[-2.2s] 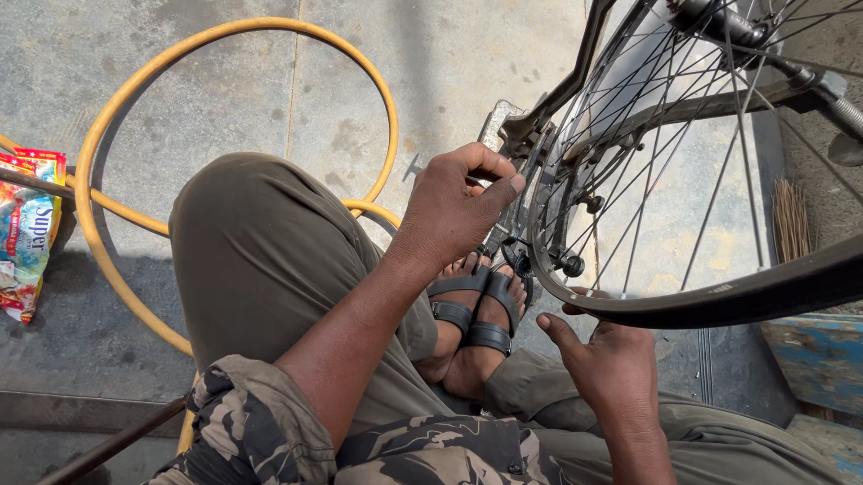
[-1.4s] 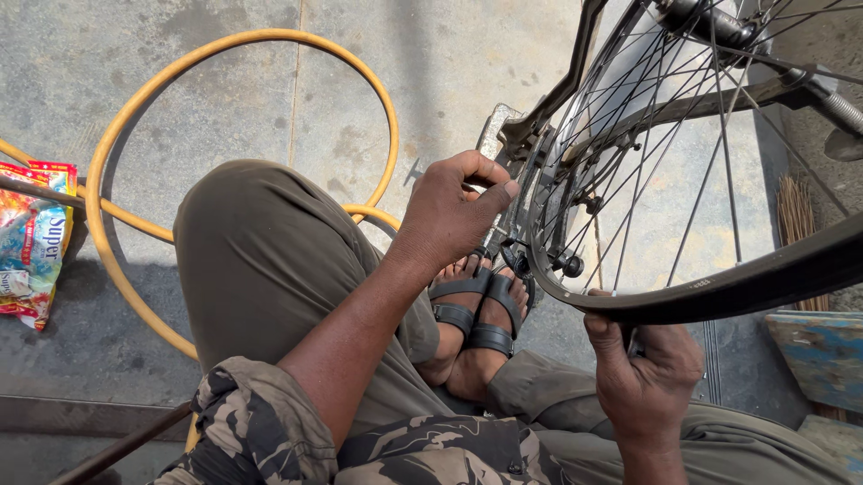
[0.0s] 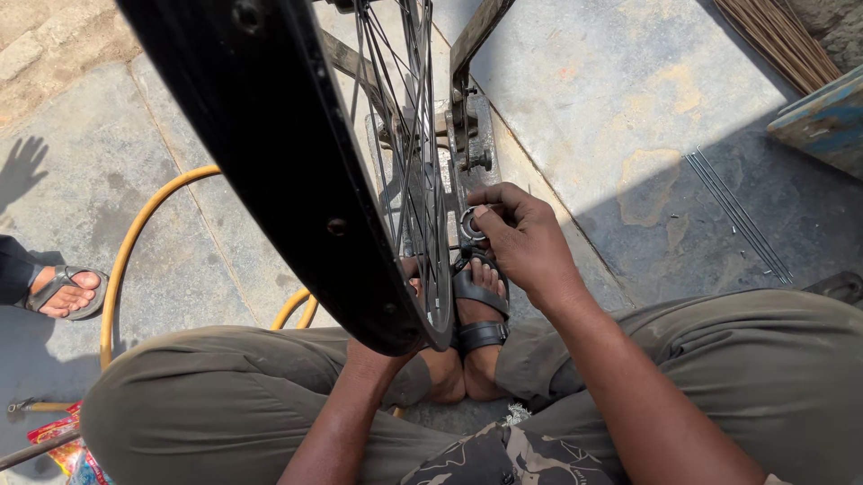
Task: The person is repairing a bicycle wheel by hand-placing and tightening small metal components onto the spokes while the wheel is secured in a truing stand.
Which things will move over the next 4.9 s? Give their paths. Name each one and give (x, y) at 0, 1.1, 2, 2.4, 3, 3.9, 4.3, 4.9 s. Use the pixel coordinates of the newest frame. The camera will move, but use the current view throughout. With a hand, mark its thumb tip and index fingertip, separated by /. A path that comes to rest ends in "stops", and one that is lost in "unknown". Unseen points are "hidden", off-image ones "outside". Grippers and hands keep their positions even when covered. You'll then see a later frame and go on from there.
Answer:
black-rimmed spoked bicycle wheel: (330, 148) (300, 173) (296, 160) (301, 153) (309, 159) stops
round metal spoke wrench: (475, 222) (459, 252) (452, 254) (458, 253) (463, 259) (460, 248) (470, 248) (460, 275)
left hand: (425, 282)/(423, 264) (409, 280)/(415, 273) (434, 250)/(438, 248) (444, 262)/(447, 237) (453, 249)/(439, 255) (452, 246)/(446, 244) (449, 244)/(445, 245) (445, 244)/(452, 253)
right hand: (475, 208)/(467, 203) (456, 250)/(453, 235) (452, 247)/(464, 237) (498, 209)/(502, 201) (469, 274)/(465, 246) (452, 258)/(463, 246) (476, 247)/(472, 235) (471, 275)/(470, 260)

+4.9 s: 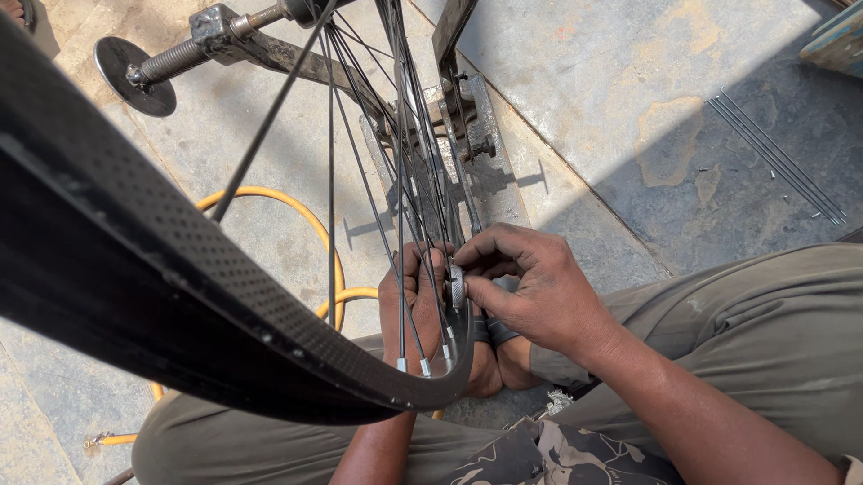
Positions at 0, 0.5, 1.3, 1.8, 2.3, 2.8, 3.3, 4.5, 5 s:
black-rimmed spoked bicycle wheel: (276, 189) (279, 186) (271, 170) (269, 169) (284, 194) (331, 95) (341, 42) (419, 84) (339, 20)
round metal spoke wrench: (456, 284) (452, 274) (460, 248) (490, 211) (520, 200) (537, 203) stops
left hand: (437, 250)/(449, 256) (431, 252)/(445, 257) (432, 255)/(445, 263) (436, 263)/(437, 267) (321, 421)/(305, 369) (428, 372)/(420, 358) (385, 362)/(386, 339) (322, 394)/(254, 321) (434, 374)/(421, 341)
right hand: (467, 282)/(463, 265) (457, 294)/(464, 250) (470, 235)/(474, 228) (494, 208)/(492, 190) (523, 195)/(522, 179) (546, 200)/(545, 182) stops

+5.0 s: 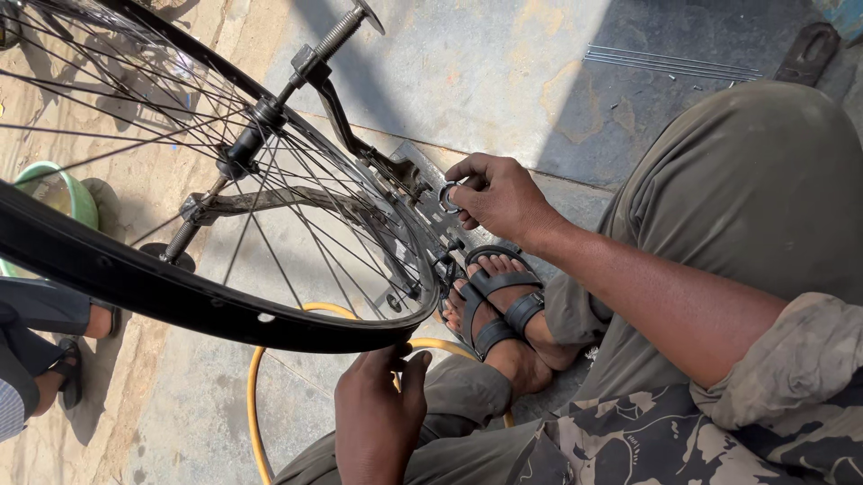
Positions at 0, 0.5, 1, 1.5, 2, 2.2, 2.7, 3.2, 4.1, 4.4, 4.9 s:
left hand: (425, 355)/(407, 336) (387, 357)/(370, 336) (369, 358)/(351, 345) (286, 365)/(280, 355) (419, 355)/(395, 341) (406, 351)/(385, 340) (401, 350)/(374, 331) (323, 347)/(302, 323) (420, 345)/(397, 332) (421, 349)/(394, 327) (416, 349)/(396, 336)

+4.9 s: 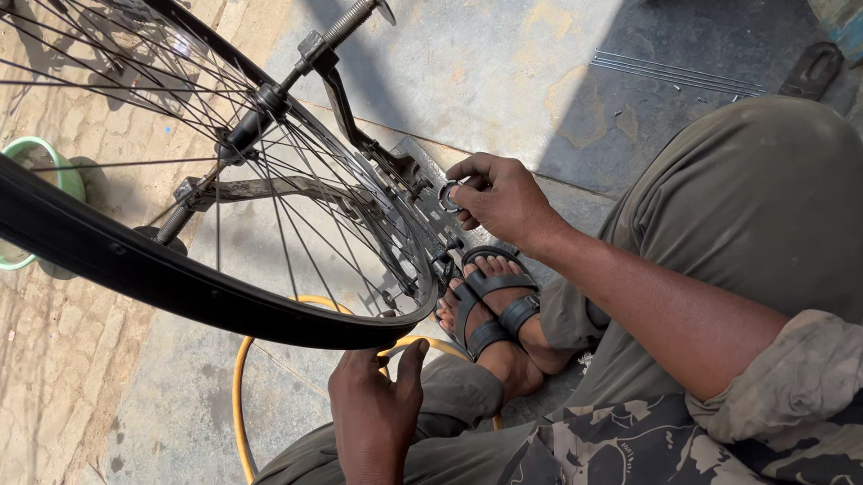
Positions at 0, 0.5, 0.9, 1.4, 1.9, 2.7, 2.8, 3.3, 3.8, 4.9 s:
black-rimmed spoked bicycle wheel: (240, 148) (238, 147) (241, 148) (240, 149) (237, 151) (238, 151) (237, 152) (233, 164) (236, 183) (232, 176)
left hand: (419, 344)/(399, 331) (416, 343)/(394, 328) (415, 341)/(394, 331) (404, 335)/(381, 331) (438, 340)/(416, 332) (436, 336)/(395, 310) (438, 335)/(391, 305) (430, 334)/(390, 306) (426, 332)/(401, 321) (428, 328)/(405, 309)

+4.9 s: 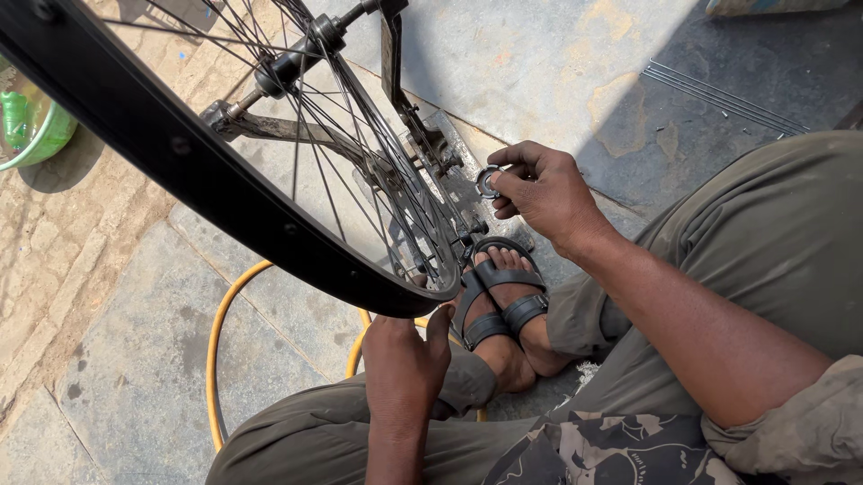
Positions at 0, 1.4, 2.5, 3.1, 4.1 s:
left hand: (447, 310)/(426, 286) (446, 312)/(425, 305) (445, 306)/(446, 292) (373, 302)/(357, 287) (445, 309)/(414, 272)

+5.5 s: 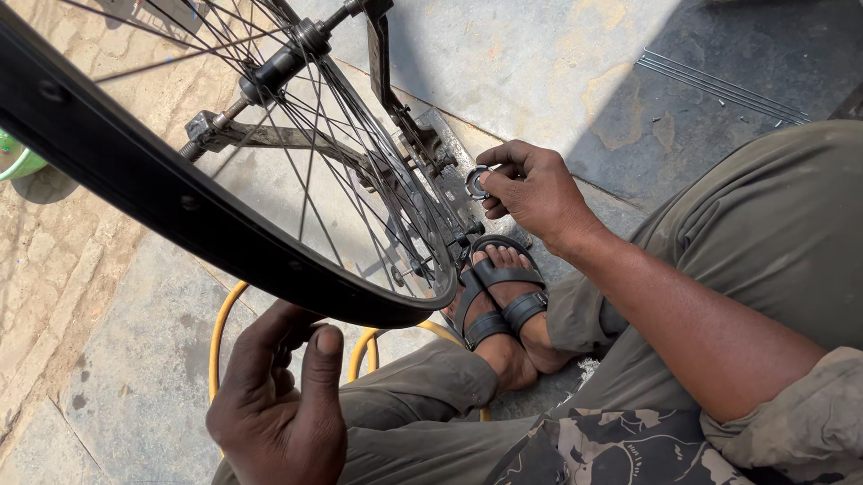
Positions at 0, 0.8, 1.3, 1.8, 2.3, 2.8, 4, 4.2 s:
black-rimmed spoked bicycle wheel: (263, 119) (268, 123) (273, 119) (271, 125) (270, 125) (267, 119) (339, 93) (326, 128)
round metal spoke wrench: (479, 183) (479, 181) (481, 182) (479, 181) (478, 181) (476, 179) (453, 142) hidden
left hand: (330, 327)/(310, 300) (444, 315)/(417, 287) (327, 340)/(311, 311) (407, 346)/(376, 317) (415, 323)/(395, 311) (448, 332)/(421, 307) (344, 285)/(322, 283) (347, 284)/(326, 282)
right hand: (483, 179)/(482, 164) (483, 177)/(481, 163) (484, 175)/(482, 162) (484, 178)/(482, 164) (483, 175)/(481, 161) (483, 175)/(479, 161) (449, 104)/(438, 124) (469, 119)/(479, 161)

